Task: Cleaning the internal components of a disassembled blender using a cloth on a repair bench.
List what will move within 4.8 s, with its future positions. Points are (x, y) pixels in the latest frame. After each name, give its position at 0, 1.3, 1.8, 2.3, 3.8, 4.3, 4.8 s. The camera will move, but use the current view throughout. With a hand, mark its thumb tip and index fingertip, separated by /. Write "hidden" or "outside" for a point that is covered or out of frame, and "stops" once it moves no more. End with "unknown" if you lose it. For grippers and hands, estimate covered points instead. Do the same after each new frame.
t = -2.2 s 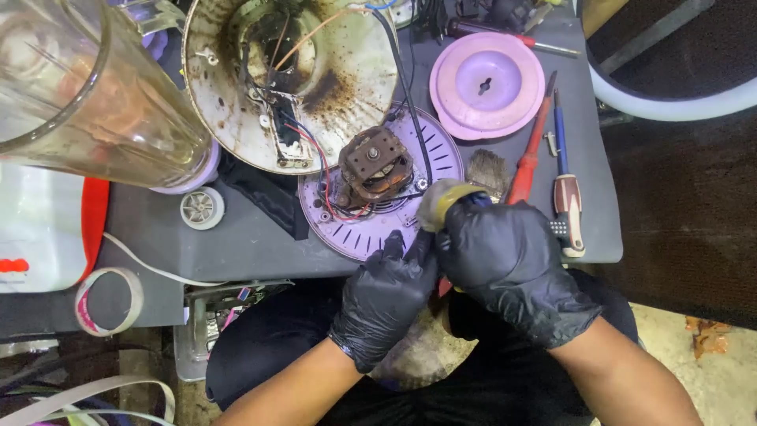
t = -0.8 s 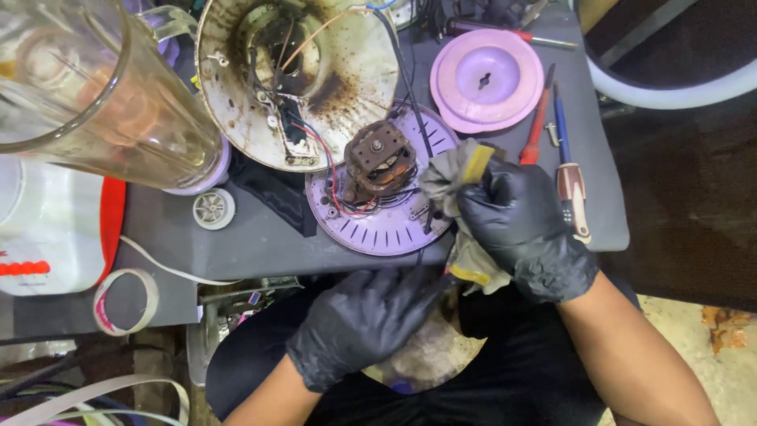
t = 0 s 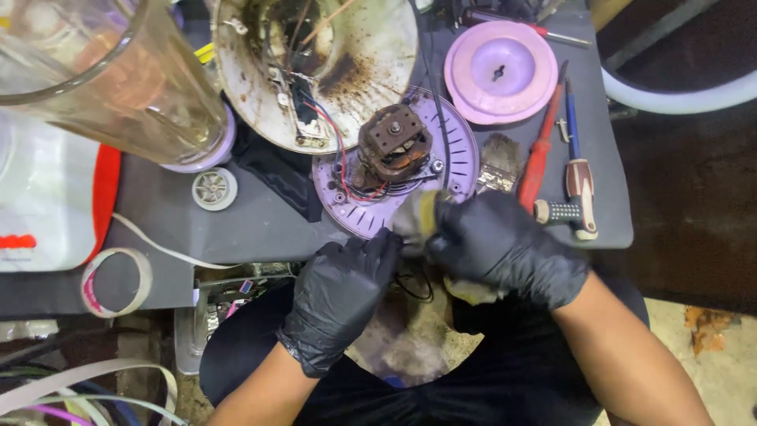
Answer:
grey cloth with yellow and blue trim: (419, 217) (381, 234) (378, 216) (373, 217) (388, 212) (385, 212) (420, 195)
left hand: (375, 250)/(392, 236) (331, 256)/(352, 226) (341, 283)/(357, 230) (361, 269)/(361, 240) (366, 267)/(353, 233) (366, 268)/(351, 227) (368, 270)/(351, 222)
right hand: (435, 248)/(448, 230) (393, 255)/(373, 243) (389, 241)/(363, 208) (373, 241)/(352, 215) (388, 231)/(377, 207) (386, 224)/(383, 212) (433, 214)/(411, 194)

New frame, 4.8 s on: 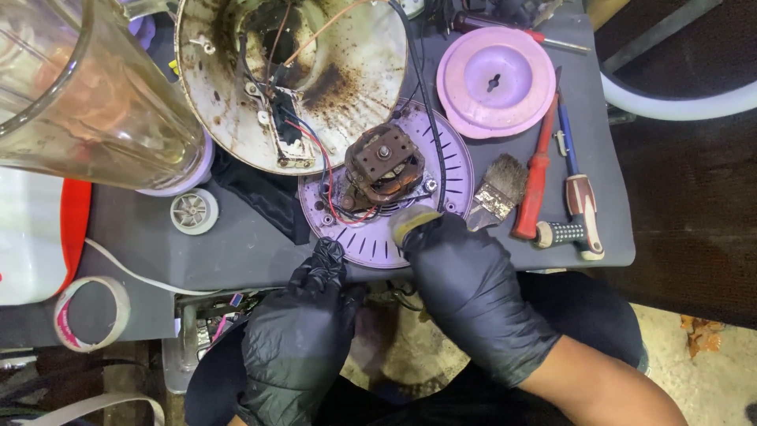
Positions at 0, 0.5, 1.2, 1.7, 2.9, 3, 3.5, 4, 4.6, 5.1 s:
grey cloth with yellow and blue trim: (412, 221) (426, 209) (392, 244) (424, 210) (401, 238) (413, 239) (408, 274) (435, 261) (403, 294) (440, 256)
left hand: (358, 299)/(339, 249) (356, 293)/(336, 247) (365, 291)/(345, 265) (368, 295)/(342, 262) (357, 288)/(337, 255) (355, 286)/(338, 252) (453, 354)/(398, 301) (402, 327)/(404, 309) (390, 331)/(397, 296) (393, 321)/(382, 282)
right hand: (425, 241)/(402, 220) (420, 230)/(414, 215) (385, 242)/(384, 257) (416, 236)/(414, 217) (400, 261)/(404, 243) (403, 247)/(401, 227) (457, 240)/(433, 224) (398, 301)/(423, 249) (366, 365)/(383, 293) (434, 275)/(444, 267)

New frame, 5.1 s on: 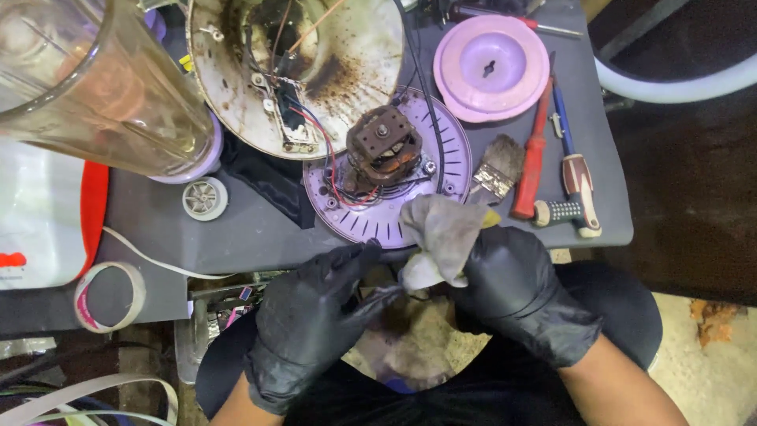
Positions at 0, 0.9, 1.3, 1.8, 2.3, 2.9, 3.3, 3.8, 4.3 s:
grey cloth with yellow and blue trim: (442, 237) (431, 216) (416, 207) (407, 221) (391, 240) (381, 251) (387, 253) (491, 188) (460, 176)
white cone-shaped blender housing: (295, 57) (295, 57) (295, 57) (295, 57) (295, 57) (304, 44) (306, 45) (298, 50) (298, 50)
left hand: (396, 292)/(385, 255) (352, 289)/(367, 236) (363, 268)/(369, 224) (373, 267)/(376, 231) (353, 265)/(362, 233) (293, 146)/(296, 131) (311, 148)/(308, 149) (370, 246)/(362, 237) (388, 268)/(408, 237)
right hand: (436, 255)/(446, 247) (434, 225)/(429, 199) (409, 231)/(399, 210) (374, 244)/(394, 238) (387, 258)/(380, 258) (404, 251)/(404, 228) (396, 271)/(394, 237) (469, 201)/(488, 165) (427, 185)/(468, 190)

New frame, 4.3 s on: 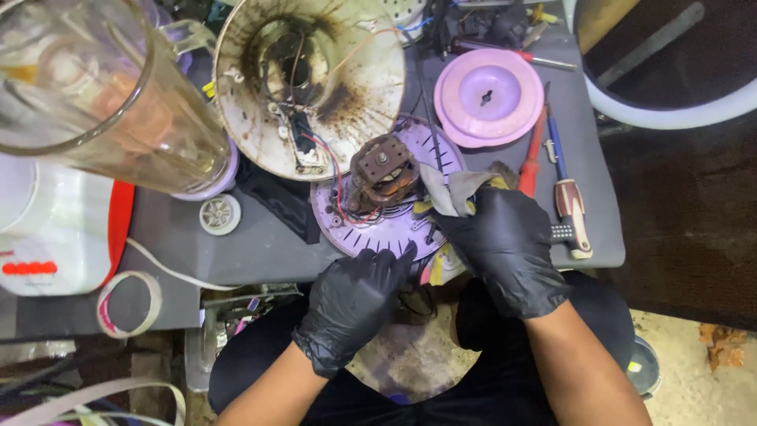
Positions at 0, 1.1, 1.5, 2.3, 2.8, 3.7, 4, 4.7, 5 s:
grey cloth with yellow and blue trim: (455, 198) (480, 198) (380, 274) stops
white cone-shaped blender housing: (309, 83) (309, 83) (311, 83) (324, 73) (325, 72) (316, 53) (327, 47) (330, 43) (334, 45)
left hand: (387, 282)/(406, 253) (353, 241)/(346, 254) (294, 167)/(290, 152) (273, 139)/(276, 115) (265, 137)/(257, 111) (260, 142)/(220, 96) (266, 132)/(230, 87) (273, 120)/(243, 79) (279, 119)/(251, 80)
right hand: (424, 205)/(463, 211) (451, 209)/(485, 203) (396, 278)/(395, 296) (393, 279)/(392, 257) (381, 277)/(392, 257) (403, 273)/(403, 252) (389, 278)/(406, 255) (372, 278)/(391, 249) (379, 276)/(387, 249)

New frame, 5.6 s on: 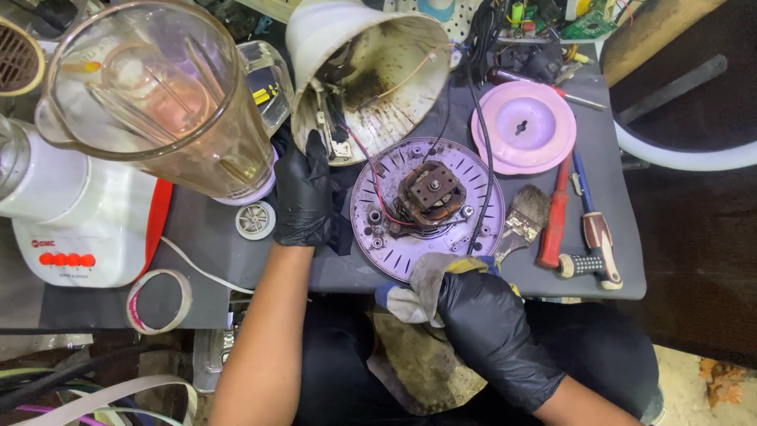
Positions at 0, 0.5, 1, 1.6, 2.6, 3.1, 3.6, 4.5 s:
grey cloth with yellow and blue trim: (426, 285) (426, 287) (427, 288) (510, 258) (487, 280) (491, 263) (428, 278) (429, 279)
white cone-shaped blender housing: (369, 80) (364, 87) (364, 100) stops
left hand: (316, 137)/(315, 121) (321, 142)/(315, 122) (341, 178)/(343, 181) (357, 208)/(347, 201) (440, 286)/(428, 280) (443, 288)/(429, 281) (407, 283)/(394, 278) (372, 275)/(382, 256)
right hand: (391, 304)/(416, 270) (411, 300)/(427, 266) (415, 296)/(437, 274) (507, 285)/(517, 249) (492, 282)/(487, 282) (479, 288)/(488, 263) (434, 311)/(443, 280) (425, 259)/(428, 255)

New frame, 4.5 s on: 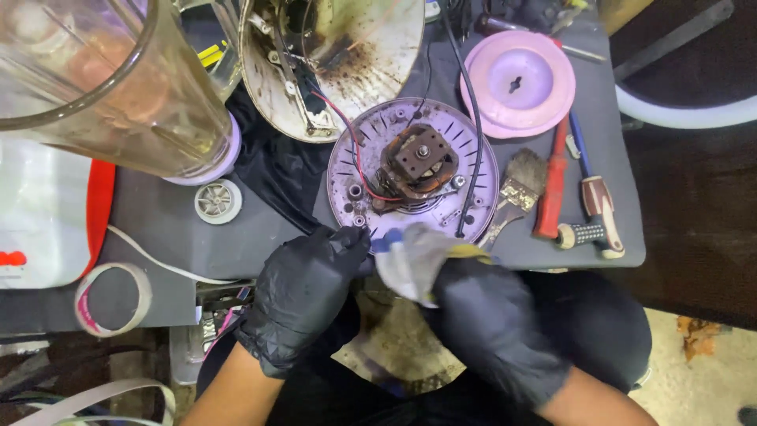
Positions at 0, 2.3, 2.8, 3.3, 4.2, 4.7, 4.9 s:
grey cloth with yellow and blue trim: (420, 258) (527, 192) (514, 196) (491, 225) (506, 209) (510, 208) (496, 232)
left hand: (356, 257)/(366, 235) (381, 249)/(369, 249) (376, 255)/(367, 248) stops
right hand: (414, 236)/(418, 231) (577, 184)/(550, 164) (545, 197)/(522, 190) (464, 229)/(496, 232) (506, 228)/(502, 205) (505, 214)/(514, 209) (477, 241)/(499, 227)

